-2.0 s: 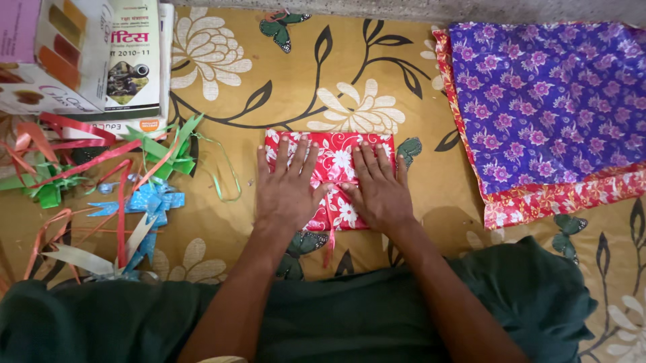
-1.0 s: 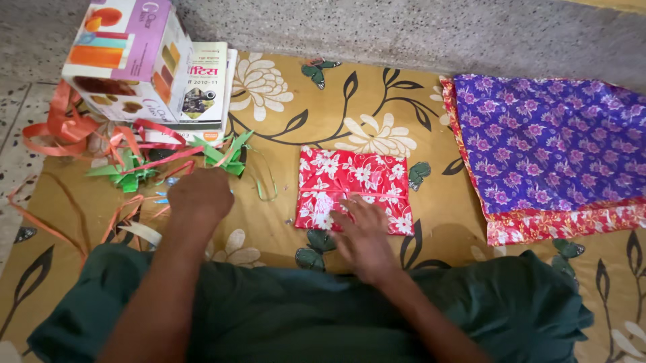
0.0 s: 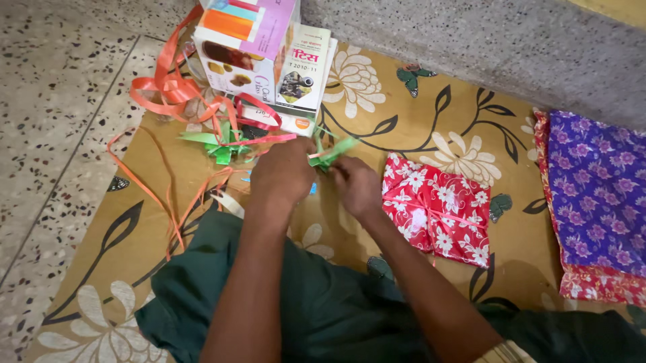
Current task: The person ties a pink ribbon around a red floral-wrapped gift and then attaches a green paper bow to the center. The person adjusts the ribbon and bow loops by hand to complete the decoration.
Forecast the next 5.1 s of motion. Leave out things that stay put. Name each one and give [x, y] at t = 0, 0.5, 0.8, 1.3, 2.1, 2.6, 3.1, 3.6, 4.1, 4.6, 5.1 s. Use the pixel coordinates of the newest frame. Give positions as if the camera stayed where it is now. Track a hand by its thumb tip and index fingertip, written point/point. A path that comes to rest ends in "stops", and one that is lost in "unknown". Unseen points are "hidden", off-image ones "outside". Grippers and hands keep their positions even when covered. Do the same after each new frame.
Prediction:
green ribbon bow: [328, 156] [398, 212] [452, 241] [491, 230] [433, 226] [387, 184] [365, 165] [373, 170] [450, 235] [465, 235] [491, 241]
thin salmon-orange ribbon strip: hidden hidden hidden [254, 87] [280, 145] stops
left hand: [306, 166]/[311, 150] [364, 214]/[364, 185] [367, 199]/[366, 206] [260, 119]/[244, 102] [448, 237]/[432, 231] [396, 192]/[393, 198] [377, 173]/[376, 170] [387, 182]/[382, 178] [463, 257]/[449, 252] [440, 244]/[435, 239] [450, 251]/[446, 244]
right hand: [332, 171]/[335, 163] [432, 221]/[426, 216] [480, 260]/[469, 247] [503, 254]/[494, 255] [458, 261]/[452, 247] [519, 260]/[507, 251] [554, 261]/[550, 257] [556, 254]/[560, 250] [455, 257]/[456, 244] [471, 248]/[472, 250] [500, 259]/[502, 258]

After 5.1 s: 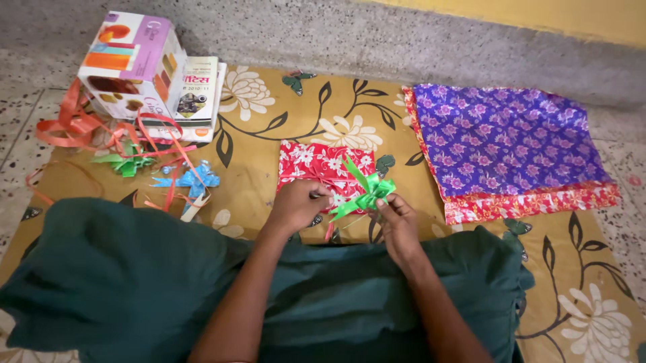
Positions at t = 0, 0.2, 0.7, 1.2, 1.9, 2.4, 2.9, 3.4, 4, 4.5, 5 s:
green ribbon bow: [372, 191] [380, 192] [373, 190] [373, 182] [382, 188] [352, 203] [351, 213] [358, 201] [335, 203] [341, 201] [338, 219]
left hand: [331, 201]/[330, 198] [336, 193]/[334, 190] [320, 193]/[317, 189] [312, 180]/[311, 178] [266, 158]/[268, 157] [336, 206]/[341, 215] [313, 188]/[320, 185] [344, 214]/[352, 215] [333, 206]/[334, 204] [336, 199]/[335, 204] [340, 209]/[331, 222]
right hand: [380, 202]/[381, 201] [389, 201]/[388, 200] [382, 197]/[382, 197] [381, 191]/[379, 191] [392, 195]/[389, 191] [362, 215]/[359, 206] [368, 213]/[364, 202] [371, 207]/[371, 198] [375, 206]/[375, 190] [366, 210]/[369, 202] [342, 233]/[341, 201]

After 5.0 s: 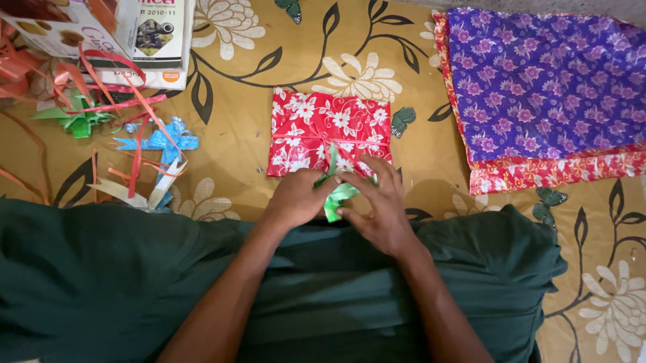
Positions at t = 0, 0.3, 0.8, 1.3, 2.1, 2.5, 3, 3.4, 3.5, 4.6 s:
green ribbon bow: [337, 192] [331, 191] [334, 190] [371, 170] [362, 175] [354, 174] [325, 154] [328, 160] [334, 165] [337, 169]
left hand: [340, 179]/[328, 191] [339, 176]/[328, 203] [317, 152]/[328, 190] [347, 183]/[349, 160] [351, 184]/[351, 163] [343, 175]/[341, 167] [308, 148]/[308, 144] [313, 155]/[313, 153] [319, 159]/[319, 158] [322, 163]/[323, 160]
right hand: [342, 211]/[342, 174] [343, 208]/[344, 187] [350, 199]/[351, 188] [370, 189]/[370, 171] [364, 192]/[362, 188] [370, 189]/[366, 182] [389, 171]/[388, 167] [373, 189]/[381, 182] [356, 193]/[359, 184] [359, 188]/[365, 175]

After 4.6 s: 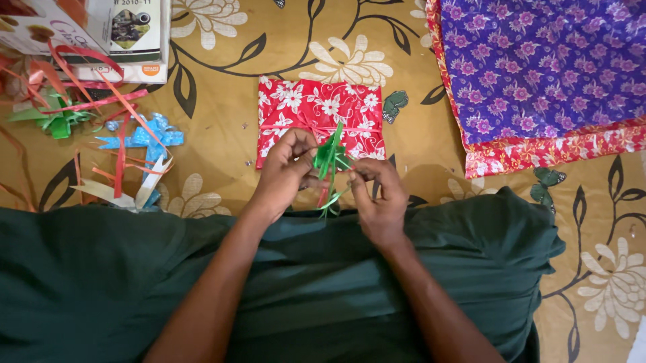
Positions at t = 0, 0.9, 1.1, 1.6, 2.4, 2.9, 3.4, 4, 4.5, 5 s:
green ribbon bow: [330, 157] [328, 155] [328, 154] [328, 154] [319, 145] [336, 165] [337, 162] [326, 118] [336, 90] [332, 92]
left hand: [315, 152]/[315, 149] [313, 149]/[312, 146] [313, 149]/[311, 146] [311, 149]/[309, 145] [300, 144]/[296, 141] [318, 161]/[315, 156] [321, 162]/[317, 157] [270, 114]/[267, 110] [194, 80]/[198, 75] [169, 80]/[173, 78]
right hand: [353, 176]/[359, 163] [339, 185]/[339, 171] [346, 181]/[349, 163] [337, 187]/[342, 174] [356, 181]/[356, 166] [376, 168]/[369, 166] [378, 165]/[386, 155] [419, 133]/[415, 126] [471, 108]/[465, 101] [495, 111]/[490, 107]

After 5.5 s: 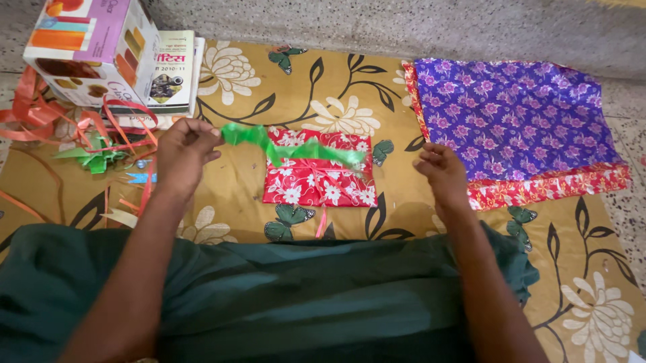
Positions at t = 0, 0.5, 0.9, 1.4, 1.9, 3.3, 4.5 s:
green ribbon bow: [293, 150] [300, 189] [315, 193] [317, 202] [299, 179] [301, 173] [300, 163]
left hand: [216, 133]/[211, 132] [279, 165]/[277, 160] [285, 171]/[280, 144] [292, 174]/[294, 170] [263, 150]/[263, 148] [213, 131]/[211, 128] [283, 160]/[278, 138]
right hand: [416, 163]/[424, 148] [291, 178]/[302, 142] [298, 173]/[298, 172] [296, 181]/[296, 180] [311, 190]/[311, 193] [363, 203]/[359, 210] [287, 170]/[291, 155]

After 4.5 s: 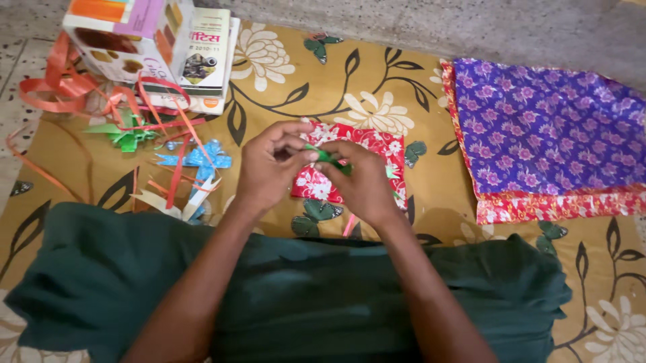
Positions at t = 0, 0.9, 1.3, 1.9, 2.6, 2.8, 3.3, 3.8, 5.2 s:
green ribbon bow: [331, 159] [321, 192] [306, 145] [314, 144] [322, 155] [320, 158] [327, 176] [341, 182] [338, 167]
left hand: [314, 155]/[311, 131] [316, 142]/[315, 126] [314, 149]/[312, 133] [311, 151]/[310, 141] [313, 162]/[312, 152] [309, 164]/[312, 152] [322, 178]/[324, 172] [317, 186]/[318, 181] [298, 173]/[299, 161]
right hand: [318, 166]/[322, 151] [328, 149]/[328, 139] [329, 148]/[331, 125] [358, 140]/[358, 134] [402, 145]/[404, 139] [411, 147]/[413, 142] [334, 188]/[335, 164] [374, 182]/[373, 181] [386, 171]/[388, 165]

